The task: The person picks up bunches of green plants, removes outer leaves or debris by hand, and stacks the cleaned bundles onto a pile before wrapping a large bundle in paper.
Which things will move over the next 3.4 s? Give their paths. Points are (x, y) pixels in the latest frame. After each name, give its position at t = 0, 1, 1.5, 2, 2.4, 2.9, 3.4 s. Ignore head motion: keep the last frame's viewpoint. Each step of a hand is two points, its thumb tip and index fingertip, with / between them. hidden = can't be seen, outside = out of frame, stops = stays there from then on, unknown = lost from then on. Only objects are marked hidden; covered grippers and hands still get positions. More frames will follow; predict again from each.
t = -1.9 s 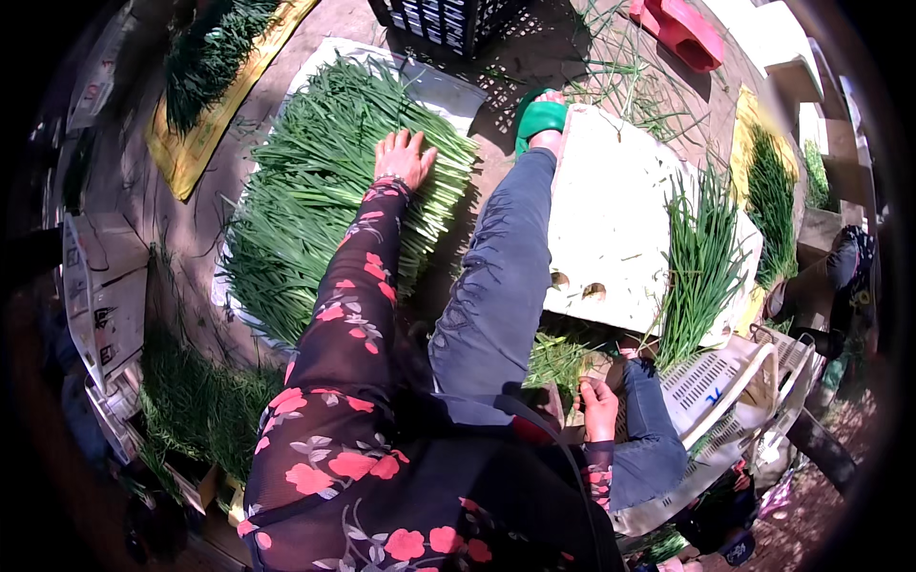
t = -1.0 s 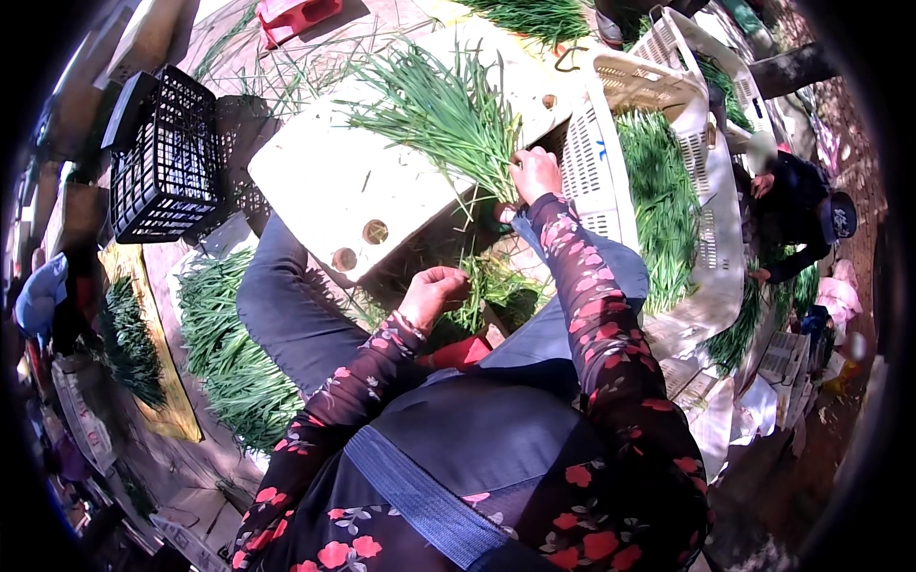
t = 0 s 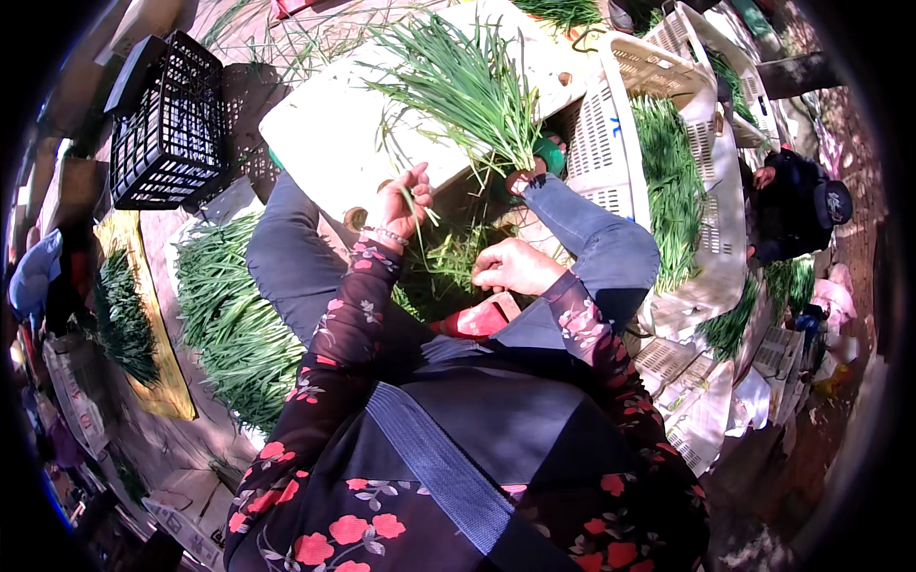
bundle of cleaned green chives: (396, 169) (397, 176) (327, 173) (375, 184) (374, 180) (363, 173) (402, 176)
left hand: (404, 168)/(426, 164) (439, 173)/(464, 177) (360, 158)/(365, 151) (404, 198)/(420, 193) (396, 194)/(406, 193) (392, 183)/(408, 180) (428, 192)/(439, 195)
right hand: (480, 282)/(477, 275) (438, 230)/(441, 228) (501, 187)/(509, 178) (477, 169)/(482, 167) (450, 213)/(454, 210) (474, 192)/(487, 188) (458, 228)/(463, 233)

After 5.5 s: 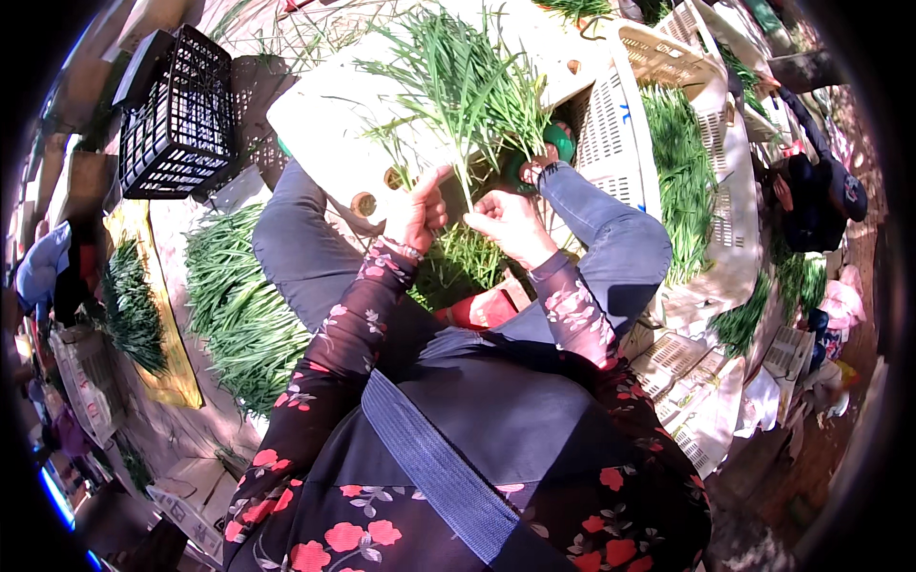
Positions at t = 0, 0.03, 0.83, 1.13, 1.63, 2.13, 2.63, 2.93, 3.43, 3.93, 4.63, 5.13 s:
bundle of cleaned green chives: (401, 154) (408, 151) (423, 158) (336, 139) (402, 154) (400, 153) (341, 165) (413, 134) (340, 139) (387, 149) (368, 150) (365, 179)
left hand: (436, 170)/(442, 175) (440, 171)/(441, 178) (432, 191)/(435, 191) (374, 161)/(383, 159) (411, 181)/(423, 180) (409, 179)/(422, 174) (374, 169)/(387, 169) (440, 181)/(445, 180) (393, 171)/(398, 173) (442, 179)/(453, 177) (395, 173)/(406, 170) (423, 197)/(434, 196)
right hand: (469, 218)/(478, 216) (467, 224)/(477, 221) (462, 207)/(462, 216) (474, 238)/(477, 235) (450, 236)/(452, 231) (445, 247)/(449, 243) (466, 168)/(468, 170) (451, 221)/(458, 227) (491, 167)/(495, 173) (473, 202)/(490, 205) (503, 265)/(502, 258) (468, 170)/(464, 177)

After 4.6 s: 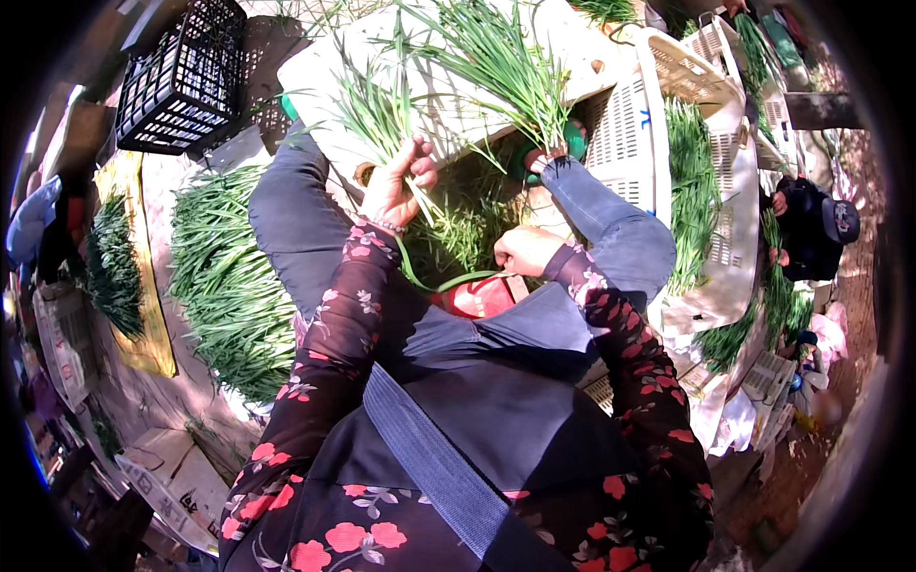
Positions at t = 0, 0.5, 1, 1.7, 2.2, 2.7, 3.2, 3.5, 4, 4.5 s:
loose bunch of untrimmed green chives: (510, 69) (510, 69) (510, 69) (510, 69) (510, 69) (510, 69) (510, 69) (501, 66) (489, 44) (487, 75)
bundle of cleaned green chives: (381, 117) (372, 149) (350, 145) (379, 131) (358, 106) (388, 125) (368, 125) (336, 119) (328, 112) (348, 117)
left hand: (406, 144)/(418, 143) (431, 174)/(442, 174) (408, 164)/(421, 165) (432, 159)/(441, 154) (393, 128)/(407, 125) (439, 158)/(438, 161) (414, 138)/(422, 138) (393, 129)/(417, 125) (405, 144)/(411, 134) (414, 148)/(417, 155)
right hand: (505, 254)/(504, 246) (480, 153)/(475, 159) (474, 149)/(469, 158) (464, 209)/(455, 209) (530, 211)/(536, 199) (469, 191)/(469, 194) (478, 205)/(477, 207) (565, 151)/(579, 148) (529, 109)/(518, 123) (503, 150)/(508, 142)

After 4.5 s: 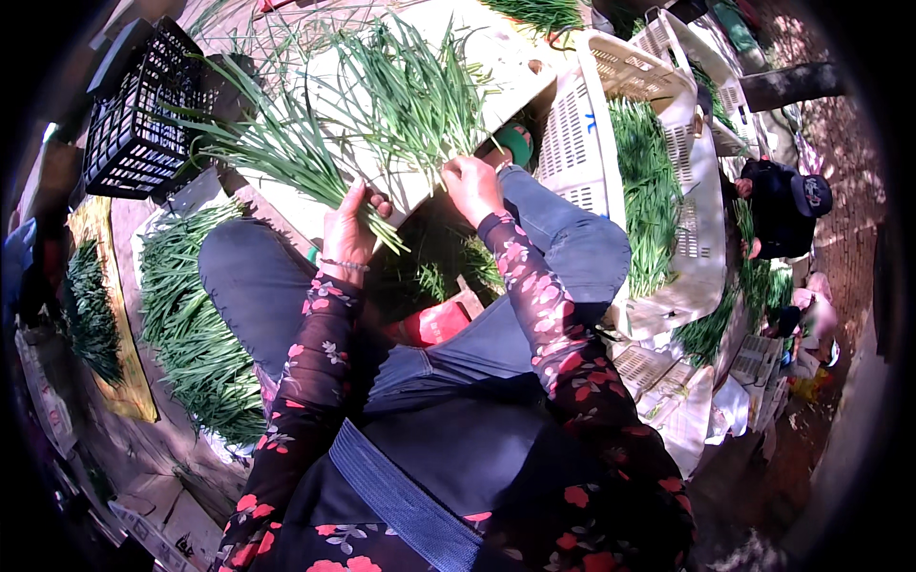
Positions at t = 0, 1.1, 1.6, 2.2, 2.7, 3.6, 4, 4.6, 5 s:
bundle of cleaned green chives: (293, 154) (332, 158) (334, 161) (307, 168) (340, 173) (338, 170) (306, 170) (302, 172) (334, 175)
left hand: (359, 180)/(363, 186) (373, 191)/(380, 191) (371, 195)/(382, 194) (324, 182)/(354, 171) (391, 195)/(396, 191) (382, 193)/(390, 187) (366, 184)/(363, 178) (363, 183)/(364, 182) (399, 201)/(405, 199)
right hand: (451, 173)/(455, 164) (434, 288)/(436, 279) (406, 221)/(407, 229) (441, 182)/(449, 184) (417, 238)/(422, 244) (408, 228)/(414, 229) (473, 232)/(480, 228) (452, 155)/(456, 159) (418, 238)/(421, 242)

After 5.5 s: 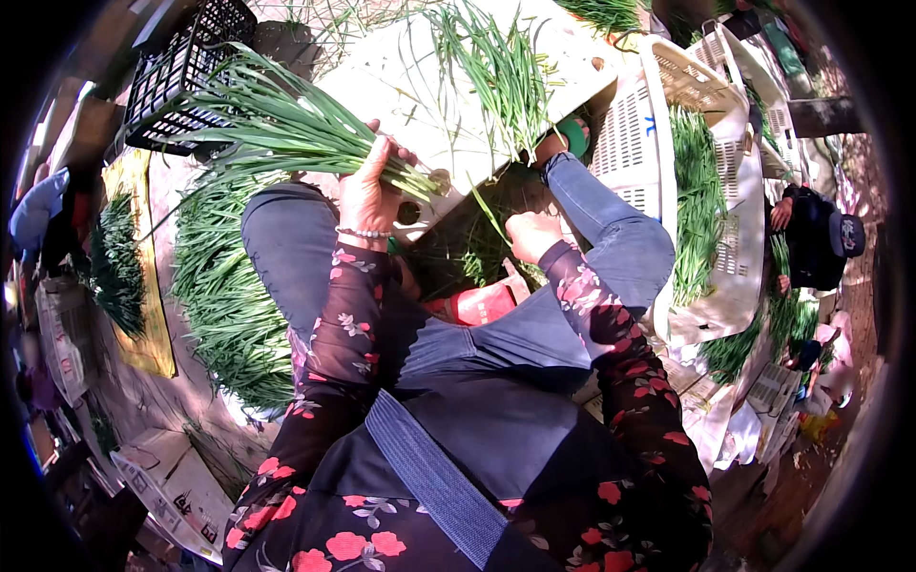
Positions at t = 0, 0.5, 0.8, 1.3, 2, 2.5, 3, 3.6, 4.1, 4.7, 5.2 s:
bundle of cleaned green chives: (308, 129) (345, 135) (373, 128) (383, 135) (366, 133) (385, 135) (411, 131) (368, 128) (364, 133) (389, 137) (361, 124)
left hand: (384, 143)/(379, 128) (419, 167)/(416, 161) (425, 157)/(433, 149) (446, 170)/(446, 170) (429, 166)/(432, 154) (452, 175)/(452, 173) (460, 175)/(466, 173) (435, 154)/(432, 156) (435, 159)/(432, 161) (453, 181)/(455, 179) (403, 150)/(413, 143)
right hand: (498, 231)/(505, 229) (456, 182)/(460, 181) (481, 221)/(487, 218) (466, 216)/(473, 217) (509, 156)/(516, 152) (480, 200)/(480, 187) (478, 220)/(475, 211) (512, 156)/(524, 157) (503, 155)/(504, 149) (469, 199)/(472, 214) (539, 127)/(547, 129)

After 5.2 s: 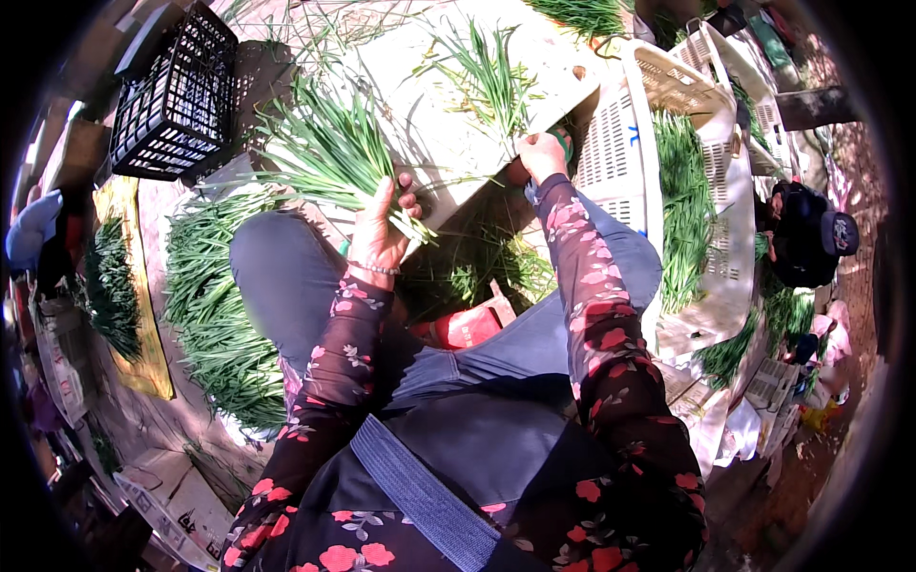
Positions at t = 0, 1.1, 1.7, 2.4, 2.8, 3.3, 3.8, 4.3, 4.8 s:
loose bunch of untrimmed green chives: (491, 80) (491, 80) (491, 80) (491, 80) (491, 80) (491, 80) (491, 80) (491, 80) (451, 116)
bundle of cleaned green chives: (336, 154) (365, 159) (360, 163) (303, 177) (346, 165) (316, 169) (347, 167) (324, 171) (329, 168)
left hand: (378, 180)/(389, 171) (432, 200)/(434, 197) (431, 204)/(427, 194) (379, 199)/(378, 183) (415, 201)/(409, 187) (358, 187)/(377, 173) (418, 200)/(422, 195) (390, 193)/(389, 184) (415, 196)/(411, 188)
right hand: (519, 143)/(527, 144) (459, 229)/(468, 224) (453, 219)/(454, 222) (427, 154)/(435, 151) (431, 223)/(437, 218) (434, 152)/(444, 148) (435, 210)/(440, 203) (442, 158)/(448, 163) (473, 178)/(478, 180)

